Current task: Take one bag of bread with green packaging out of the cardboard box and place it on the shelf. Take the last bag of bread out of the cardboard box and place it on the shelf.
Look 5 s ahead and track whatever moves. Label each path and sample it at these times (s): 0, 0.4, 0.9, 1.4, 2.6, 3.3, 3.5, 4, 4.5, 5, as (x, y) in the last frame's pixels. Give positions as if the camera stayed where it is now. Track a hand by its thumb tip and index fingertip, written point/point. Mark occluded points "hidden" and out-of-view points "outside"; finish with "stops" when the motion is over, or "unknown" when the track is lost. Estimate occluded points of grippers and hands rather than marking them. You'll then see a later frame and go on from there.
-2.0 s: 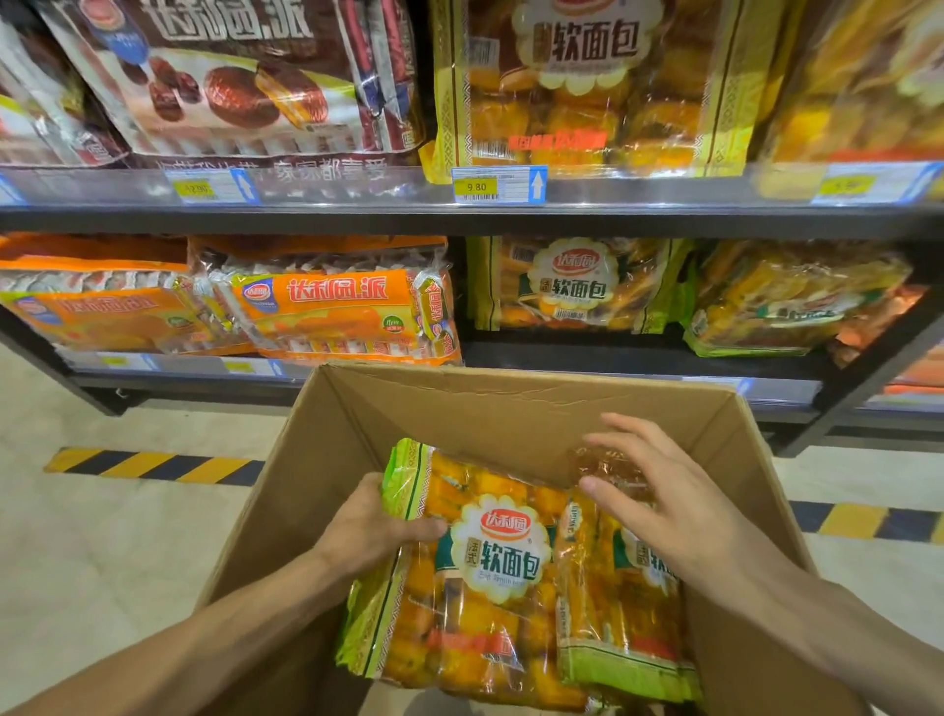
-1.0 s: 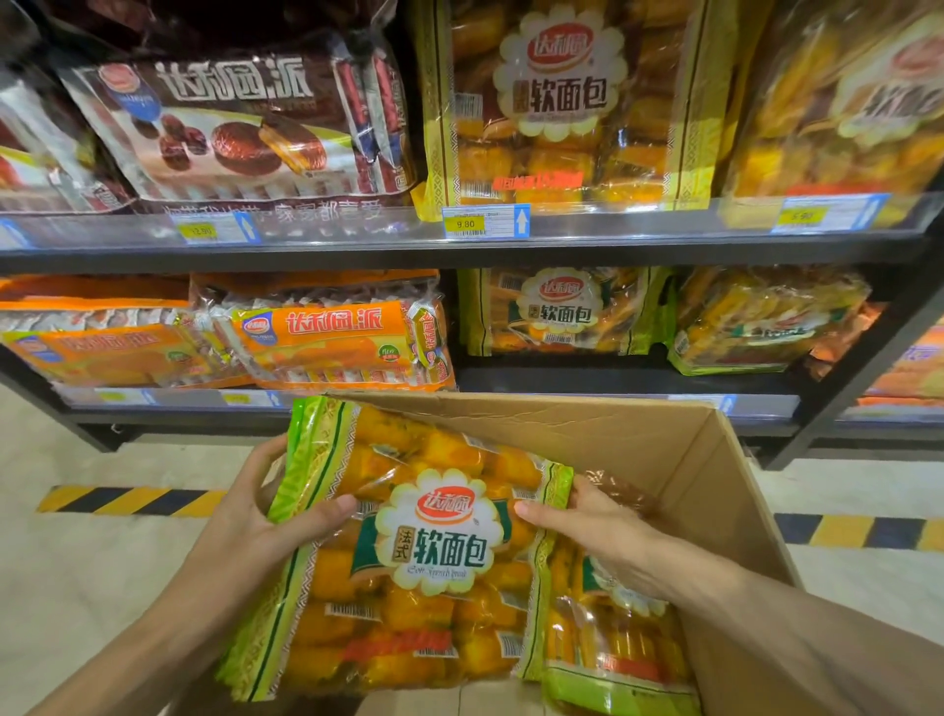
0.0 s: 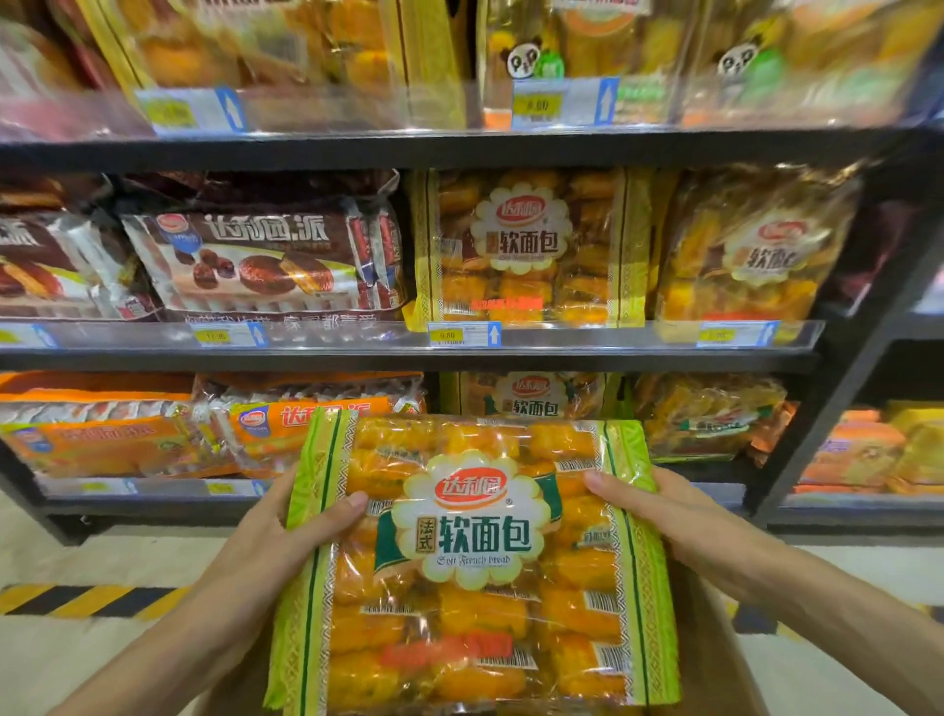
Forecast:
large green-edged bread pack: (472, 564) (517, 408) (551, 367) (546, 420) (539, 429) stops
small green bread bag with gold tied top: (568, 660) (568, 660) (568, 660) (568, 660) (568, 660) (572, 693) (571, 696) (506, 583) (682, 475) (784, 379)
left hand: (365, 493)/(349, 444) (406, 363)/(395, 325) (455, 378)/(427, 319) (475, 429)/(453, 383) (472, 434)/(445, 397) outside/(507, 697) outside/(507, 697) (480, 652)/(434, 568) (611, 528)/(558, 420) (619, 468)/(598, 410)
right hand: (587, 478)/(576, 478) (639, 353)/(625, 351) (641, 373)/(649, 325) (622, 428)/(632, 387) (607, 409)/(629, 397) (608, 527)/(607, 483) (605, 532)/(602, 488) (596, 544)/(608, 452) (695, 495)/(685, 442) (799, 420)/(821, 364)

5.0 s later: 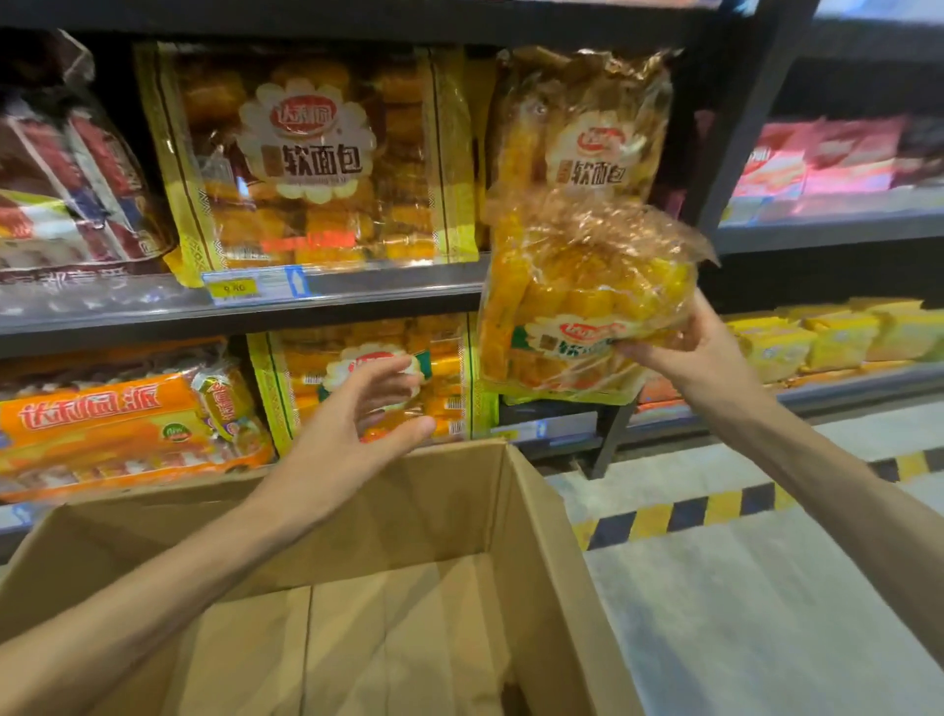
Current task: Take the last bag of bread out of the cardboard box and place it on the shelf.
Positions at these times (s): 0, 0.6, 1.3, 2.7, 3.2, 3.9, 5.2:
small green bread bag with gold tied top: (587, 303) (547, 346) (546, 364) (555, 360) (550, 362) (570, 346) (569, 356)
left hand: (430, 426)/(414, 360) (415, 457)/(409, 403) (402, 472)/(402, 422) (399, 481)/(404, 428) (374, 483)/(392, 444) (537, 380)/(551, 325) (544, 347)/(531, 318)
right hand: (619, 345)/(641, 284) (578, 353)/(591, 309) (576, 366)/(591, 336) (538, 387)/(568, 338) (539, 395)/(575, 332) (545, 386)/(561, 330) (566, 376)/(596, 324)

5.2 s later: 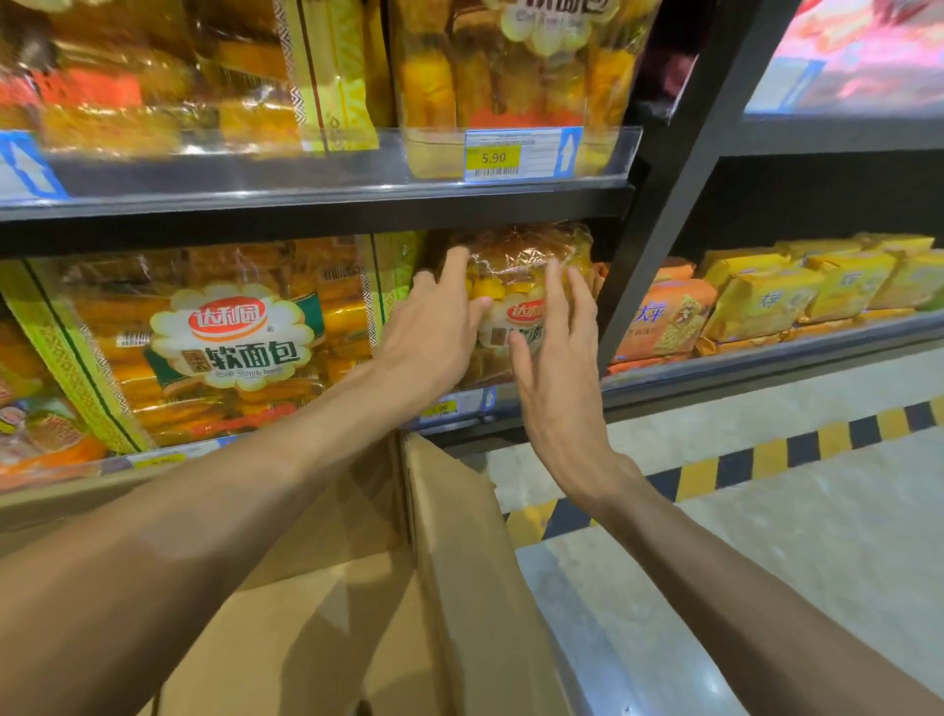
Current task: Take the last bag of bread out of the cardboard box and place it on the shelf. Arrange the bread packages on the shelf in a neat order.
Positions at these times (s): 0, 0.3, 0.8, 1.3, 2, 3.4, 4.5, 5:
large green-edged bread pack: (221, 343) (221, 343) (221, 343) (235, 344) (250, 350) (238, 331) stops
large yellow-edged bread pack: (162, 52) (162, 52) (162, 52) (162, 52) (162, 52) outside outside outside
left hand: (486, 290)/(469, 249) (489, 294)/(470, 251) (403, 333)/(408, 268) (53, 321)/outside (107, 353)/(2, 280) outside outside (575, 102)/outside
right hand: (516, 331)/(559, 256) (529, 310)/(563, 243) (512, 320)/(527, 254) (338, 275)/(409, 264) (375, 306)/(400, 291) outside outside outside

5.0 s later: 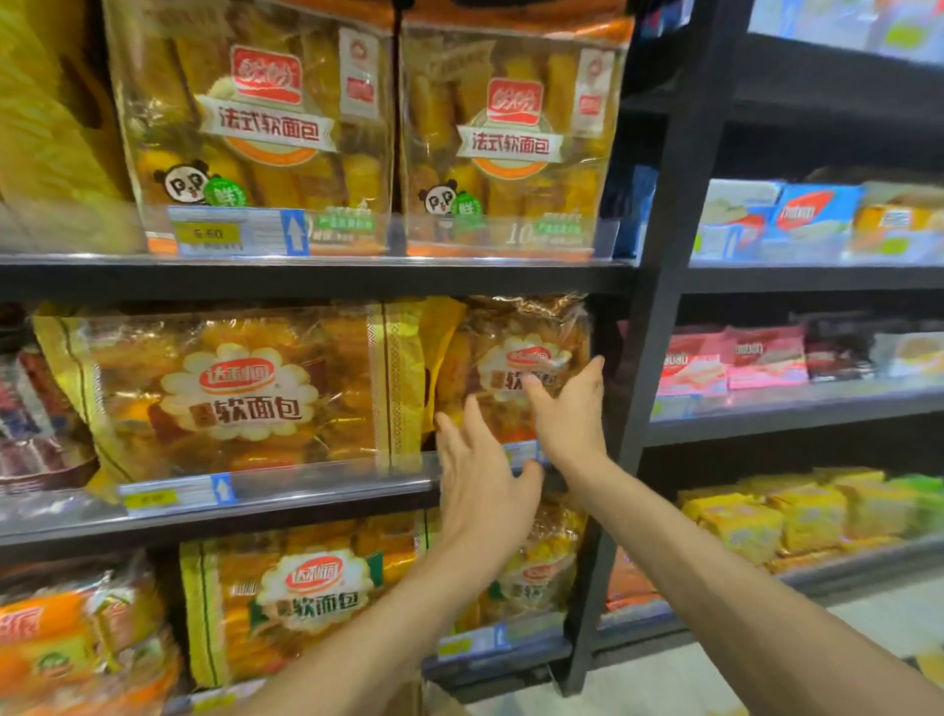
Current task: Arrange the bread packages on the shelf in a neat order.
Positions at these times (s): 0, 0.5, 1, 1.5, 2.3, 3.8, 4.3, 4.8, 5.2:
left hand: (533, 452)/(468, 385) (522, 451)/(464, 392) (511, 473)/(472, 395) (237, 153)/outside (276, 175)/(163, 53) outside unknown
right hand: (525, 367)/(602, 348) (527, 375)/(592, 351) (520, 384)/(580, 350) (470, 153)/(599, 70) (450, 164)/(576, 65) outside outside unknown

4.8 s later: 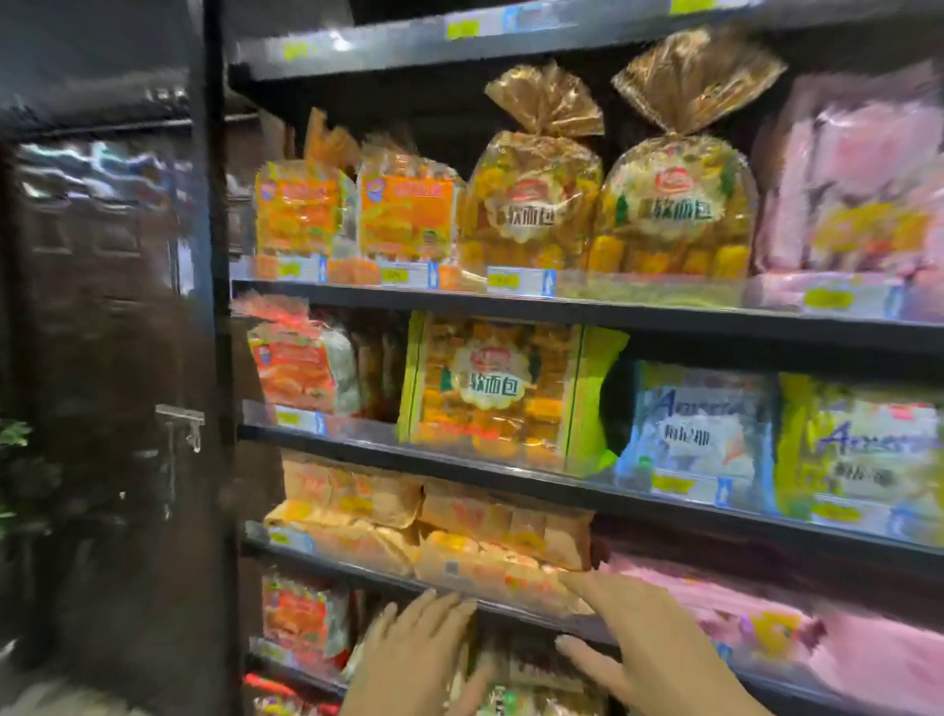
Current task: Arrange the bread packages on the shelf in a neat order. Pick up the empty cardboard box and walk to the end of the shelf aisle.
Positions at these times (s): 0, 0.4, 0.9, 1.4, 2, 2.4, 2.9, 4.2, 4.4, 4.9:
left hand: (511, 625)/(486, 570) (469, 480)/(465, 420) (537, 246)/(521, 172) (555, 250)/(518, 170) (542, 249)/(519, 189) (551, 262)/(546, 210) (558, 279)/(549, 219) outside outside outside
right hand: (563, 616)/(556, 562) (520, 474)/(519, 412) (605, 256)/(625, 205) (612, 249)/(679, 169) (636, 239)/(686, 174) (626, 252)/(667, 183) (624, 260)/(668, 184) outside outside outside

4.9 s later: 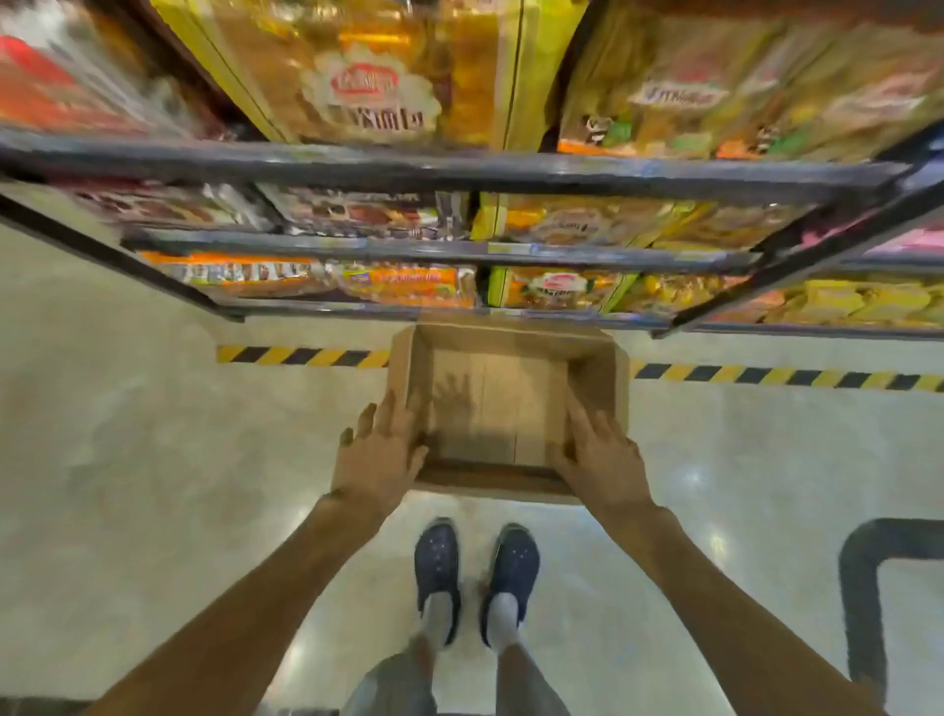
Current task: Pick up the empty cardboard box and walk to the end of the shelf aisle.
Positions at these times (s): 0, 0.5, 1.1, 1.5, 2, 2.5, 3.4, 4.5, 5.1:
open cardboard box: (504, 406) (502, 407) (511, 413) (582, 423) outside hidden hidden hidden hidden
left hand: (427, 442)/(409, 388) (428, 409)/(399, 380) (409, 403)/(405, 383) (429, 402)/(432, 371) (794, 399)/(825, 315) unknown
right hand: (548, 435)/(571, 384) (588, 427)/(623, 402) (624, 433)/(631, 421) (757, 471)/(772, 446) outside unknown

